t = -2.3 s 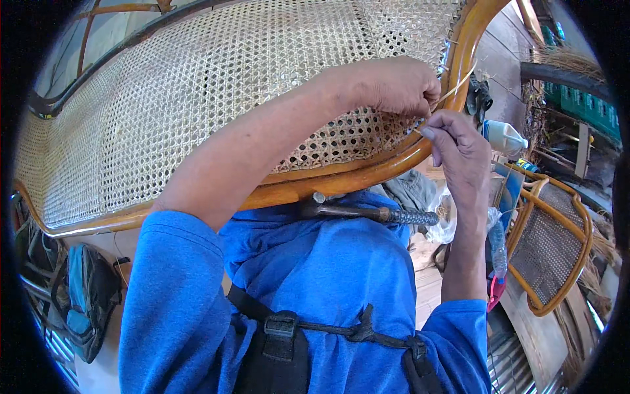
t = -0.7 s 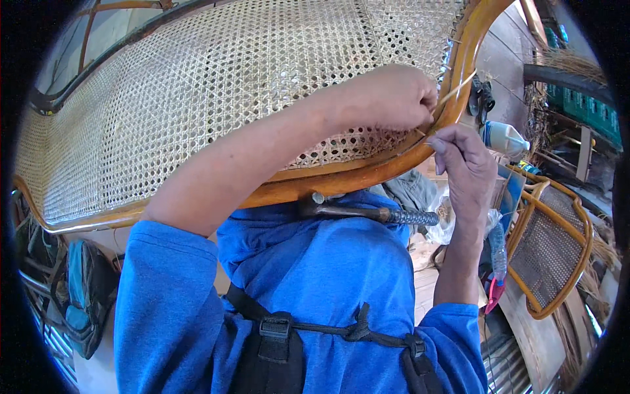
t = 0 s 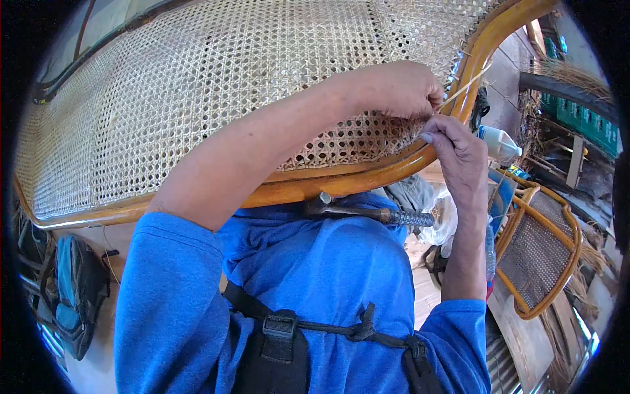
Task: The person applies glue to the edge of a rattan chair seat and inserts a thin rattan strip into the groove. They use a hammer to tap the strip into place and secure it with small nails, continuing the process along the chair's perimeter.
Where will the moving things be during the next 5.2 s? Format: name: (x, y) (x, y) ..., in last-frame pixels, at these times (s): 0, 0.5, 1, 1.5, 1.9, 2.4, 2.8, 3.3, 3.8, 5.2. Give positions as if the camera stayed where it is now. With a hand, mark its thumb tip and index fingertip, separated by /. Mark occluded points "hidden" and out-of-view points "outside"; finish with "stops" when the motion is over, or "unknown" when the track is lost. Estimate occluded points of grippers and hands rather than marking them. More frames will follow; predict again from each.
long thin rattan strip: (458, 93) (458, 87) (456, 83) (456, 82) (455, 79) (454, 74) (451, 72) (453, 75) (468, 97) (461, 105)
left hand: (431, 122)/(426, 115) (426, 119)/(422, 116) (427, 116)/(423, 115) (427, 119)/(419, 113) (423, 116)/(418, 112) (420, 114)/(417, 113) (418, 112)/(417, 112) (421, 114)/(418, 114) (439, 125)/(432, 121) (436, 132)/(429, 122)
right hand: (428, 132)/(429, 128) (427, 135)/(427, 130) (424, 134)/(422, 128) (430, 136)/(428, 128) (425, 134)/(421, 126) (430, 133)/(428, 127) (429, 133)/(428, 127) (420, 137)/(421, 127) (425, 140)/(422, 130) (441, 149)/(441, 144)

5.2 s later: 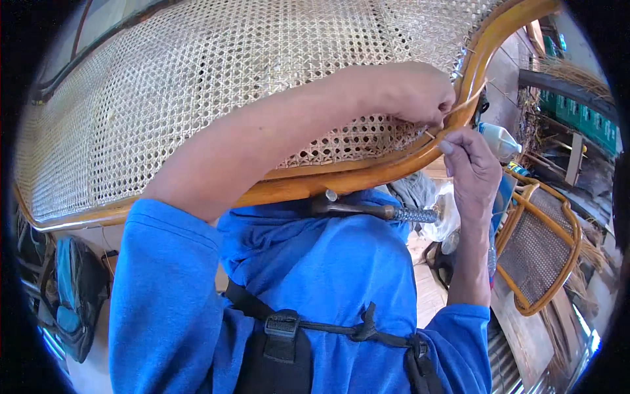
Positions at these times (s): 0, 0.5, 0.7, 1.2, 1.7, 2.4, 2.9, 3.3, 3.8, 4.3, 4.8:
long thin rattan strip: (466, 102) (465, 94) (464, 94) (465, 94) (465, 90) (462, 91) (463, 91) (464, 90) (464, 87) (463, 84) (462, 77)
left hand: (441, 130)/(433, 119) (437, 118)/(432, 112) (438, 118)/(432, 111) (436, 117)/(430, 112) (437, 117)/(431, 112) (434, 115)/(429, 113) (435, 116)/(429, 112) (434, 115)/(429, 111) (436, 119)/(426, 112) (431, 113)/(426, 112) (426, 112)/(420, 109)
right hand: (446, 146)/(446, 141) (436, 133)/(433, 127) (435, 131)/(433, 125) (433, 132)/(434, 126) (432, 133)/(431, 129) (434, 132)/(433, 126) (434, 134)/(431, 127) (433, 135)/(432, 129) (437, 133)/(436, 129) (429, 134)/(429, 127) (436, 137)/(435, 132)

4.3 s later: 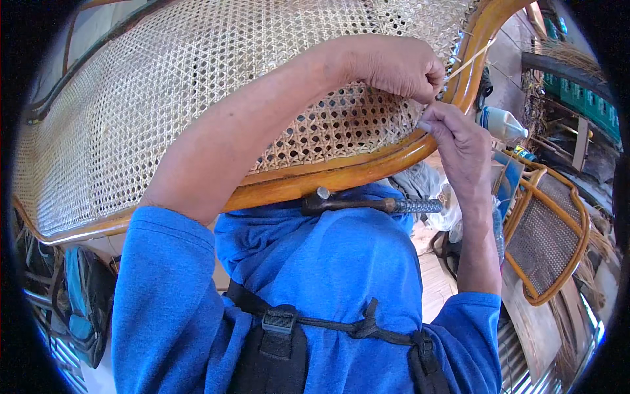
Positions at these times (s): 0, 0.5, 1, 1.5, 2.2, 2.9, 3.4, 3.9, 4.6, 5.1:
long thin rattan strip: (462, 68) (460, 61) (453, 48) (452, 50) (459, 55) (464, 70) (472, 85) (482, 93) (499, 99) (481, 84)
left hand: (428, 101)/(423, 100) (424, 100)/(417, 97) (416, 112)/(407, 107) (411, 110)/(406, 109) (432, 101)/(416, 100) (441, 106)/(428, 99) (445, 111)/(438, 106) (459, 116)/(456, 107) (461, 117)/(463, 107) (456, 110)/(456, 107)
right hand: (428, 124)/(427, 116) (436, 126)/(434, 120) (432, 130)/(430, 124) (423, 127)/(421, 121) (426, 128)/(421, 120) (427, 129)/(428, 122) (429, 129)/(424, 115) (433, 132)/(427, 121) stops

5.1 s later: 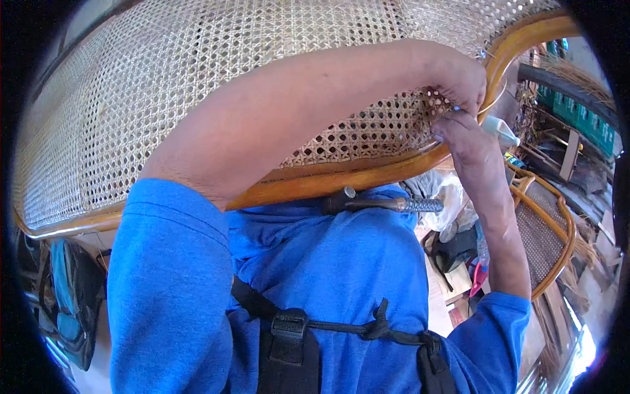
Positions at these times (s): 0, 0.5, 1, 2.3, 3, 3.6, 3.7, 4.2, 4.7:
hammer with wrapped grip: (384, 204) (384, 204) (379, 206) (477, 198) (481, 201) (459, 205) (460, 208) (372, 199) (381, 198)
long thin rattan strip: (494, 101) (495, 106) (485, 116) (485, 105) (485, 105) (478, 104) (480, 103) (502, 114) (502, 114)
left hand: (469, 123)/(468, 119) (474, 126)/(471, 118) (460, 132)/(458, 125) (454, 124)/(453, 119) (457, 122)/(453, 116) (457, 124)/(449, 115) (462, 123)/(452, 114) (468, 44)/(457, 72) (405, 50)/(471, 116)
right hand: (448, 139)/(442, 128) (451, 143)/(439, 132) (387, 207)/(391, 188) (478, 207)/(469, 207) (476, 214)/(474, 208) (457, 214)/(456, 214) (456, 217)/(454, 214) (374, 217)/(383, 192) (469, 172)/(479, 163)

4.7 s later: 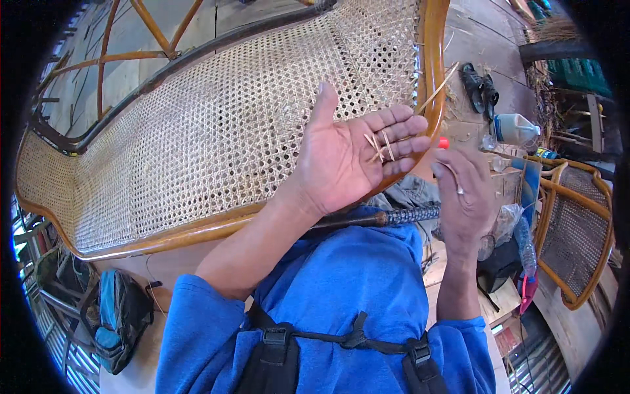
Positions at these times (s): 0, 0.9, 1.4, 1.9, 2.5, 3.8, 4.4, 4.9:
long thin rattan strip: (438, 90) (438, 90) (434, 95) (436, 77) (433, 72) (435, 71) (440, 89) (441, 72)
small rattan peg: hidden (421, 138) (445, 139) (417, 131) hidden (410, 134) hidden hidden
left hand: (324, 85)/(413, 113) (406, 138)/(407, 157) (414, 111)/(396, 119) (422, 115)/(417, 111) (416, 109)/(415, 108) (420, 110)/(417, 109) (419, 101)/(416, 103) (415, 101)/(413, 97)
right hand: (436, 169)/(441, 155) (423, 152)/(424, 136) (452, 136)/(452, 130) (428, 130)/(424, 122) (417, 126)/(411, 120) (420, 125)/(415, 120) (411, 134)/(398, 129) (427, 119)/(417, 109)

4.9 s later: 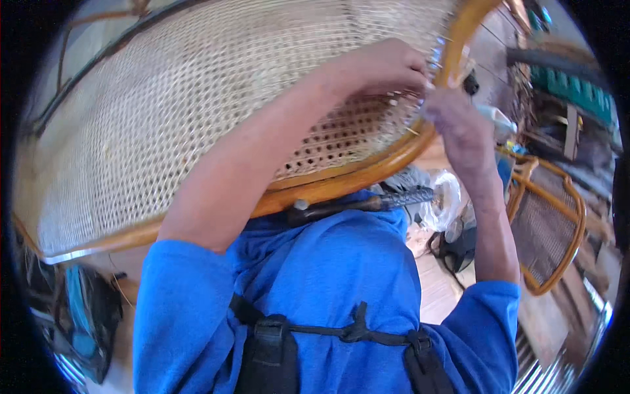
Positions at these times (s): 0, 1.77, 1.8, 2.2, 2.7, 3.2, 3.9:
long thin rattan strip: (455, 67) (445, 81) (442, 75) (424, 49) (409, 65) (417, 47) (419, 45)
thin metal awl: hidden (504, 218) (514, 213) (488, 80) (446, 60) (426, 66) hidden
left hand: (425, 90)/(419, 85) (429, 109)/(410, 103) (426, 104)/(405, 100) (391, 97)/(370, 104) (388, 98)/(373, 104) (387, 96)/(370, 110) (395, 92)/(375, 105)
right hand: (440, 113)/(434, 102) (508, 217)/(501, 208) (530, 209)/(521, 197) (539, 61)/(492, 61) (475, 25)/(440, 60) (420, 44)/(405, 73) (450, 70)/(430, 101)

